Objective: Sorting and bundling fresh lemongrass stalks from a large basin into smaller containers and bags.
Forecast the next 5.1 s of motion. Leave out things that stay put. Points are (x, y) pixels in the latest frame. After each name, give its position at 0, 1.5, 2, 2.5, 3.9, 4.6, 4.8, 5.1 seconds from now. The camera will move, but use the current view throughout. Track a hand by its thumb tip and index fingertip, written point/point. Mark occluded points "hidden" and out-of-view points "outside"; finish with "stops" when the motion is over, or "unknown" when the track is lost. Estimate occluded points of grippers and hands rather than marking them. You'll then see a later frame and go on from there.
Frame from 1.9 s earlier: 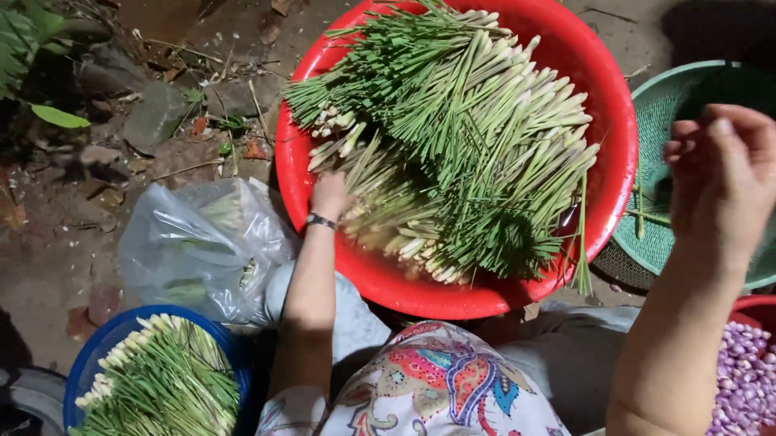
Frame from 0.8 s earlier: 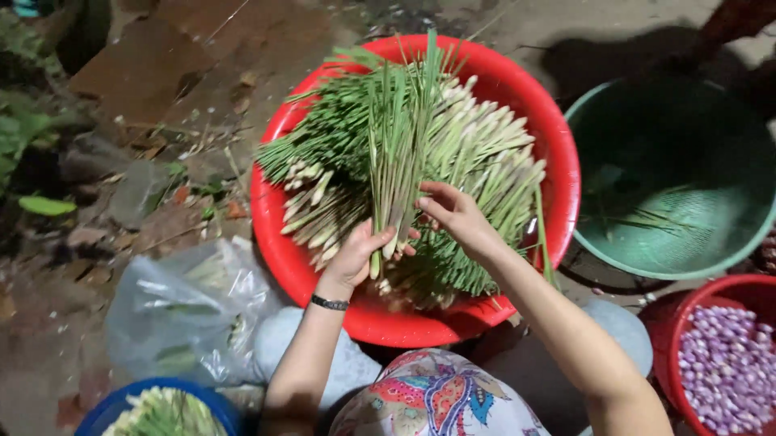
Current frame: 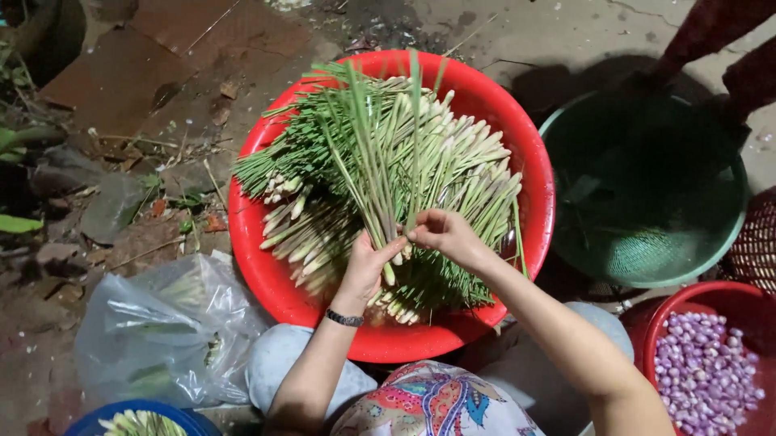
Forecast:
bunch of lemongrass stalks: (367, 170) (321, 174) (381, 178) (378, 179) (373, 187) (396, 193) (394, 191) (384, 179)
left hand: (407, 237)/(399, 232) (377, 219)/(369, 210) (391, 235)/(393, 202) (391, 228)/(404, 217) (403, 235)/(400, 203) (385, 222)/(410, 213) (393, 227)/(401, 214) (404, 231)/(405, 212)
right hand: (411, 239)/(411, 228) (464, 165)/(460, 156) (442, 231)/(439, 225) (392, 269)/(402, 251) (470, 177)/(479, 179) (413, 241)/(421, 232) (409, 250)/(420, 235) (405, 255)/(416, 246)

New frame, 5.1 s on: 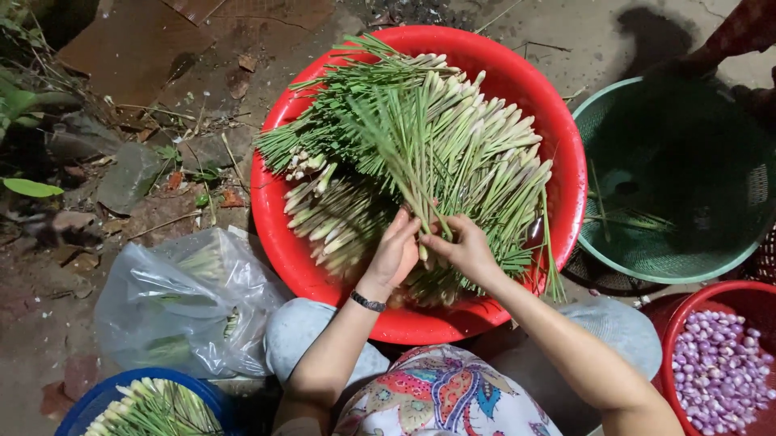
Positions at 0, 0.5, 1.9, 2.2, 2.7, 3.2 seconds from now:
bunch of lemongrass stalks: (404, 163) (413, 178) (379, 164) (371, 162) (376, 168) (386, 168)
few thin lemongrass stalks: hidden (463, 142) (434, 188) (437, 180) (431, 177) (433, 184)
left hand: (421, 217)/(422, 198) (414, 220)/(416, 198) (403, 216)/(401, 189) (403, 218)/(397, 195) (411, 218)/(400, 189) (408, 214)/(407, 197)
right hand: (420, 242)/(431, 234) (442, 220)/(447, 214) (428, 235)/(437, 227) (435, 225)/(441, 221) (434, 224)/(432, 220) (432, 224)/(434, 226)

